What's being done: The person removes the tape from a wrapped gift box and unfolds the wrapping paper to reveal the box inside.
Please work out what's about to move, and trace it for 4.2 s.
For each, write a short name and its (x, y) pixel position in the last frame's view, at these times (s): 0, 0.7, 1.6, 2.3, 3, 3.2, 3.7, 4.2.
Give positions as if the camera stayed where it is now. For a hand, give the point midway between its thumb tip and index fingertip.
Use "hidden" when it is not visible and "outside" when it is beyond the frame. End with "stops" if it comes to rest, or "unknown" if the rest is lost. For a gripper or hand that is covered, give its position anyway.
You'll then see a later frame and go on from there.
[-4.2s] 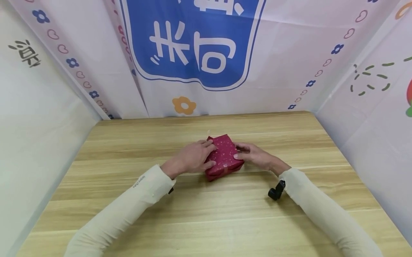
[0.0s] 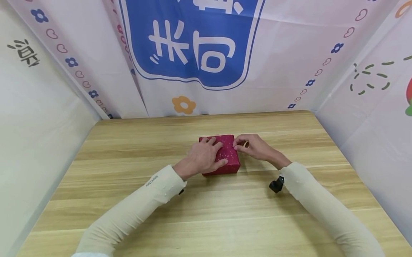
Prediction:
right hand: (228, 148) (230, 148) (230, 147) (231, 147) (233, 147) (235, 146) (234, 141) (229, 145)

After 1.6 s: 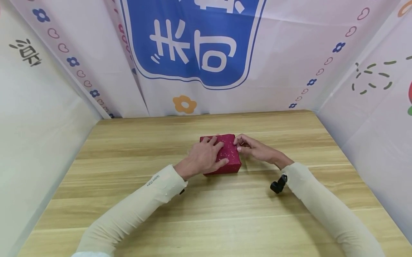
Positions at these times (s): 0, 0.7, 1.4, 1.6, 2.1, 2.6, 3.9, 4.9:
left hand: (220, 152) (220, 152) (219, 151) (220, 151) (220, 151) (218, 151) (194, 162) (190, 166)
right hand: (230, 147) (232, 147) (234, 146) (235, 145) (235, 141) (230, 145) (232, 160) (244, 163)

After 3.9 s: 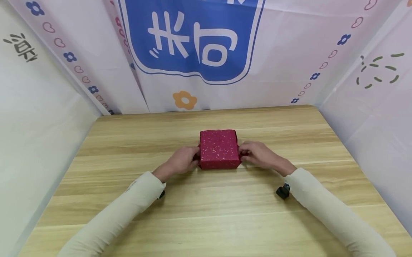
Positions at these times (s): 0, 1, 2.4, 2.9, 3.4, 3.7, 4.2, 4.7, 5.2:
left hand: (194, 159) (190, 163) (200, 151) (198, 151) (199, 151) (198, 150) (197, 148) (192, 140) (186, 140)
right hand: (233, 157) (245, 160) (228, 143) (229, 150) (229, 144) (229, 141) (230, 143) (237, 137) (245, 136)

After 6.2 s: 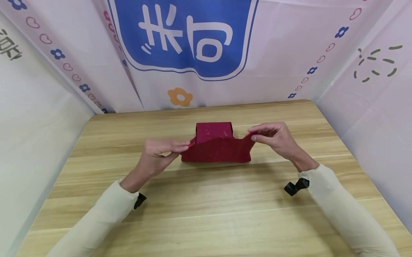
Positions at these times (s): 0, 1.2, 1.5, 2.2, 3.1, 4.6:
red speckled wrapping paper: (216, 147) (218, 175) (218, 174) (218, 174) (218, 169) (218, 167)
left hand: (180, 150) (188, 195) (189, 186) (190, 175) (193, 162) unknown
right hand: (245, 137) (235, 185) (233, 172) (231, 165) (228, 153) (229, 147)

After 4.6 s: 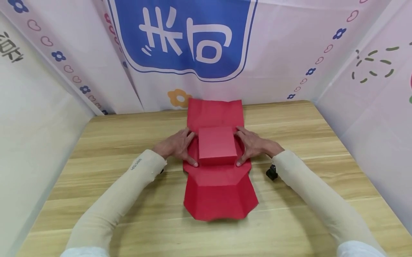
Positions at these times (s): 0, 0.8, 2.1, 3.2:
right hand: (229, 147) (232, 143) (236, 164) unknown

